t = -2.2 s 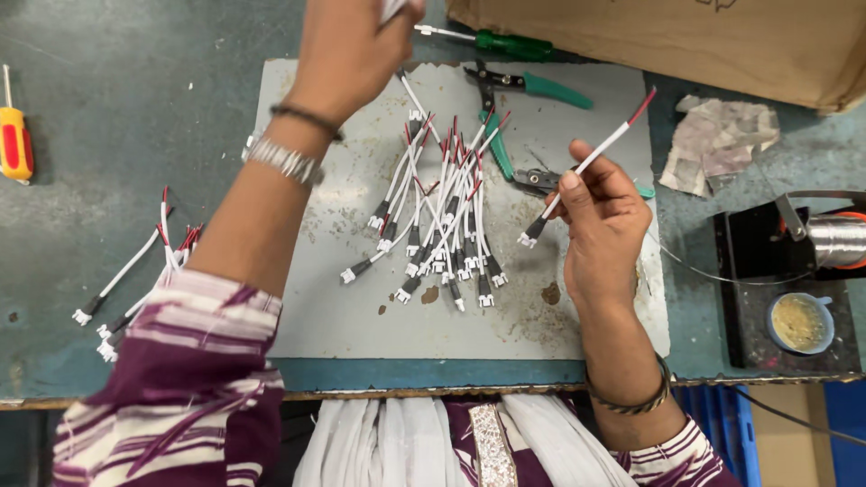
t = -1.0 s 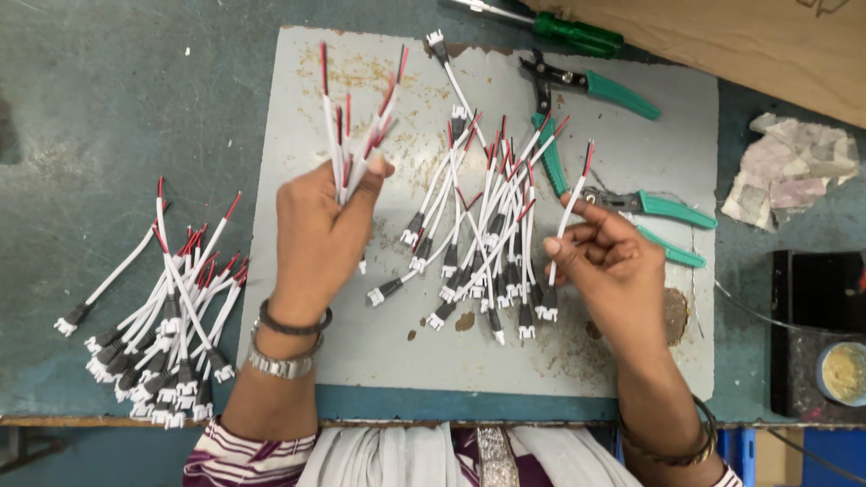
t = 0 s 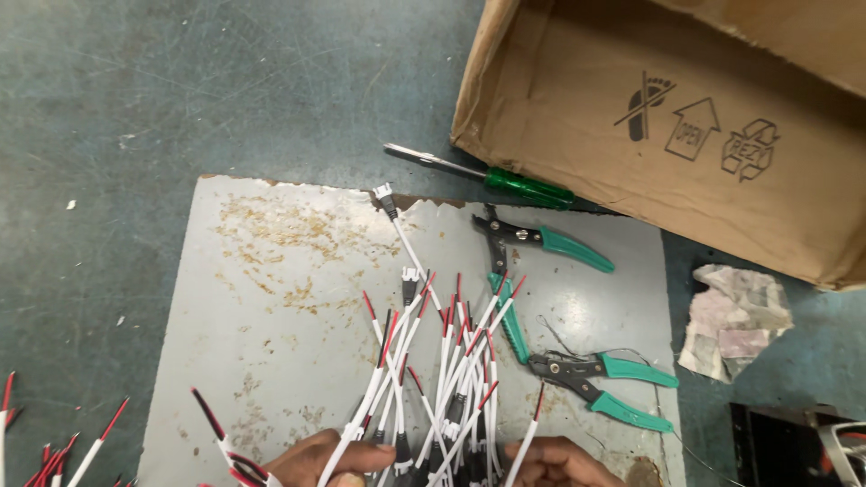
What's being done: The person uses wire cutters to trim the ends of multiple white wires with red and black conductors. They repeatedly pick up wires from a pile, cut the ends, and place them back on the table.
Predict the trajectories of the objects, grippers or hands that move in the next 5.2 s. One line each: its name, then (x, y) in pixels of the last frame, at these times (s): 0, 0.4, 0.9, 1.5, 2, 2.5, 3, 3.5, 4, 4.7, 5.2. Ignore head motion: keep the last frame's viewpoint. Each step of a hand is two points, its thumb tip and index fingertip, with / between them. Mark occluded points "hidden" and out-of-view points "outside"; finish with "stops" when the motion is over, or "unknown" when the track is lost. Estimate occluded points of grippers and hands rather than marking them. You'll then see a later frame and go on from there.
bundle of white connector wires: (271, 473) (378, 444) (381, 435) (349, 437) (292, 439) (303, 444) (301, 449) (290, 455) (288, 453) (294, 447) (299, 448)
single white connector wire: (519, 411) (506, 421) (478, 421) (406, 470) hidden hidden hidden hidden hidden hidden hidden
single white connector wire: hidden hidden hidden hidden (492, 388) (503, 402) (553, 417) (556, 407) (553, 405) (477, 424) (478, 426)
left hand: (360, 478)/(378, 453) (422, 454)/(432, 444) (418, 433)/(436, 435) (391, 427)/(392, 438) (327, 435)/(357, 476) (339, 432)/(357, 474) (331, 441)/outside (326, 446)/outside (325, 447)/outside (327, 439)/(347, 486) (338, 434)/(356, 485)

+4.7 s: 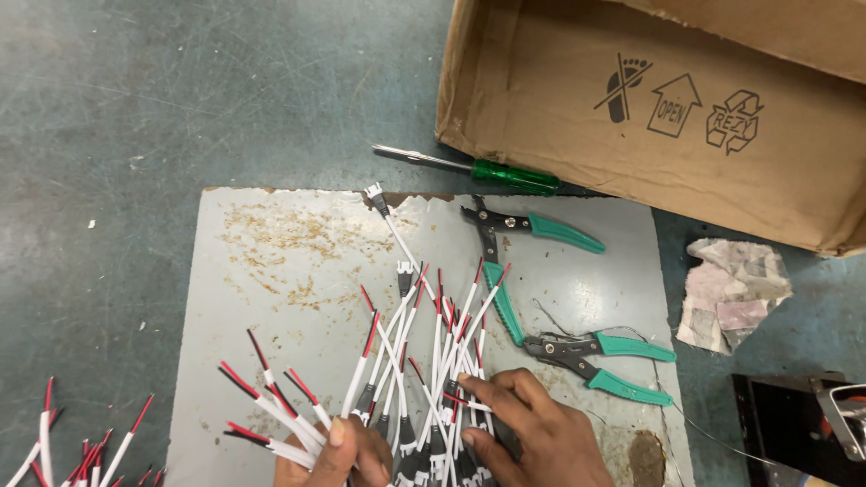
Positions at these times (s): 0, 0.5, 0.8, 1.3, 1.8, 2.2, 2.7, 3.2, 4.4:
bundle of white connector wires: (311, 437) (317, 437) (318, 436) (317, 438) (314, 440) (320, 428) (312, 420) (258, 428) outside
single white connector wire: (484, 407) (486, 410) (490, 406) (507, 404) (511, 408) (508, 388) (485, 369) (502, 368) (517, 403)
left hand: (342, 428)/(364, 472) (352, 422)/(372, 470) (352, 420)/(374, 471) (353, 426)/(377, 476) (351, 423)/(373, 472) (344, 415)/(377, 461) (347, 411)/(367, 411) (259, 400)/(296, 449) outside
right hand: (468, 439)/(463, 379) (472, 441)/(465, 378) (473, 441)/(467, 379) (480, 431)/(484, 385) (480, 426)/(494, 394) (480, 421)/(494, 366) (490, 418)/(495, 374) (492, 432)/(487, 398) outside

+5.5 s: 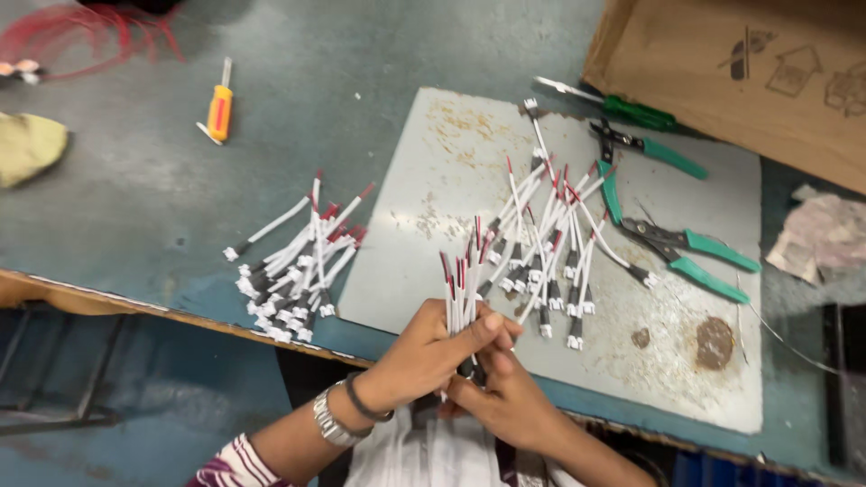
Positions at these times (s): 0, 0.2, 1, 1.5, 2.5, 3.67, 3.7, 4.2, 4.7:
bundle of white connector wires: (461, 311) (458, 271) (542, 233) (485, 333) (476, 352) (503, 342) stops
teal-handled wire cutters: (678, 250) (678, 250) (678, 250) (679, 252) (749, 392) (558, 394) stops
left hand: (494, 321)/(510, 341) (491, 277)/(495, 304) (564, 254)/(551, 258) (529, 326)/(533, 334) (521, 365)/(525, 357) (551, 353)/(555, 349) stops
right hand: (449, 386)/(448, 370) (425, 417)/(438, 404) outside (678, 301)/(697, 249) (779, 369)/(752, 362) (553, 448)/(551, 344) (552, 447)/(551, 344) (552, 429)/(543, 344) (553, 427)/(542, 341)

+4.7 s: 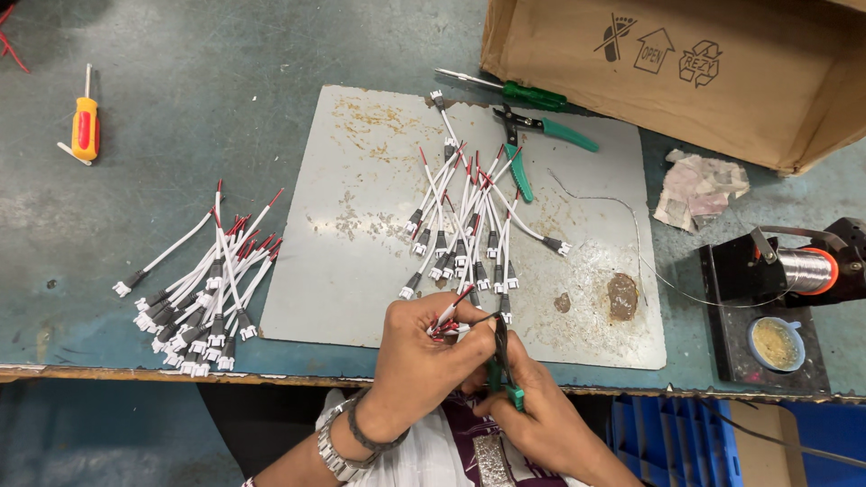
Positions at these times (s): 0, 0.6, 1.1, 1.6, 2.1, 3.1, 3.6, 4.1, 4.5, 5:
bundle of white connector wires: (444, 325) (435, 330) (441, 331) (446, 342) (448, 342) (440, 338) (440, 329) (441, 358) (471, 369) (477, 371)
teal-handled wire cutters: (502, 367) (499, 373) (500, 370) (499, 372) (501, 370) (501, 375) (566, 373) (561, 408) (521, 398) (517, 398)
left hand: (488, 329)/(491, 330) (489, 328)/(497, 335) (486, 329)/(486, 321) (487, 326)/(481, 320) (488, 325)/(482, 323) (490, 328)/(495, 333) (489, 325)/(490, 329) (487, 353)/(491, 351) (503, 361)/(505, 343) (510, 359)/(506, 344)
right hand: (499, 399)/(479, 321) (490, 413)/(470, 367) (506, 427)/(484, 337) (502, 421)/(488, 335) (502, 408)/(484, 332) (500, 413)/(474, 354) (562, 415)/(522, 363) (551, 447)/(523, 392) (532, 463)/(493, 372) (522, 454)/(494, 368)

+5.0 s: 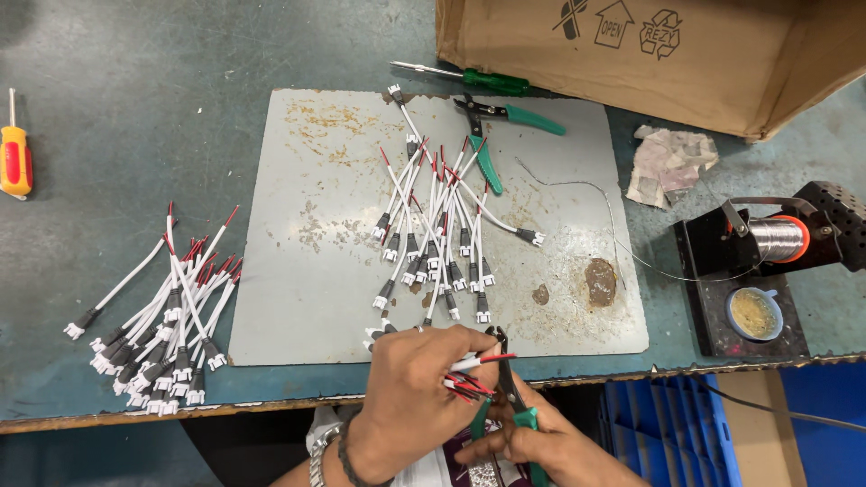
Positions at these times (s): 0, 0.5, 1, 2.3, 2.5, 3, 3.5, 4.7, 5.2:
bundle of white connector wires: (457, 376) (452, 370) (436, 361) (449, 367) (440, 360) (448, 370) (457, 420) (435, 343) (430, 365)
teal-handled wire cutters: (505, 394) (503, 393) (498, 392) (502, 386) (502, 391) (496, 394) (511, 399) (513, 386) (520, 381)
left hand: (490, 361)/(485, 346) (487, 353)/(479, 341) (480, 348)/(476, 342) (485, 349)/(481, 339) (483, 347)/(485, 339) (482, 359)/(480, 340) (503, 417)/(490, 387) (457, 336)/(452, 320) (446, 339)/(458, 338)
right hand: (515, 448)/(481, 363) (515, 450)/(482, 361) (513, 449)/(484, 359) (504, 423)/(474, 354) (495, 430)/(472, 376) (498, 439)/(479, 359) (500, 431)/(484, 366) (512, 423)/(480, 376) (516, 421)/(486, 372)

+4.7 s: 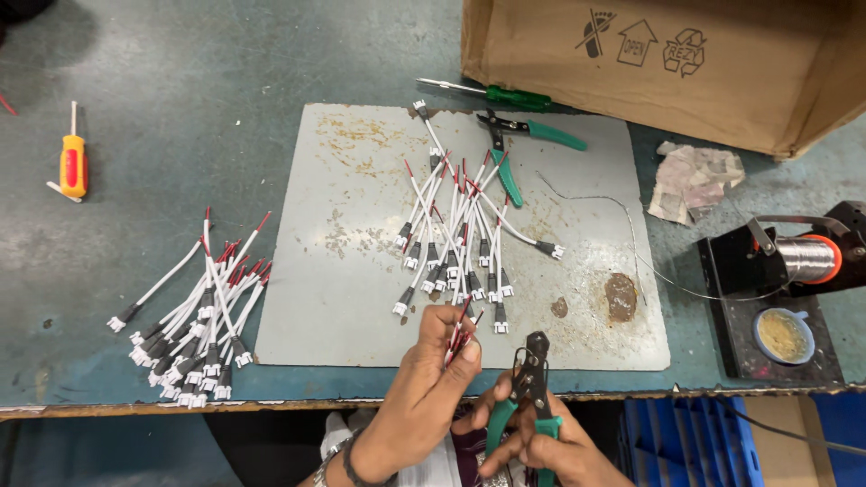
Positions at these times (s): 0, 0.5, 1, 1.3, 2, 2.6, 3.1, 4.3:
bundle of white connector wires: (453, 352) (447, 374) (435, 376) (434, 371) (443, 375) (453, 375) (455, 375) (454, 355)
teal-handled wire cutters: (529, 399) (537, 395) (521, 417) (517, 412) stops
left hand: (475, 345)/(470, 329) (463, 348)/(475, 349) (471, 360)/(472, 367) (474, 361)/(478, 364) (487, 367)/(489, 360) (493, 359)/(490, 353) (496, 363)/(496, 359) (480, 349)/(481, 339)
right hand: (527, 437)/(496, 388) (532, 435)/(502, 384) (525, 462)/(490, 414) (516, 456)/(486, 408) (522, 452)/(497, 363) (516, 434)/(505, 357) (520, 436)/(506, 360) (521, 452)/(491, 380)

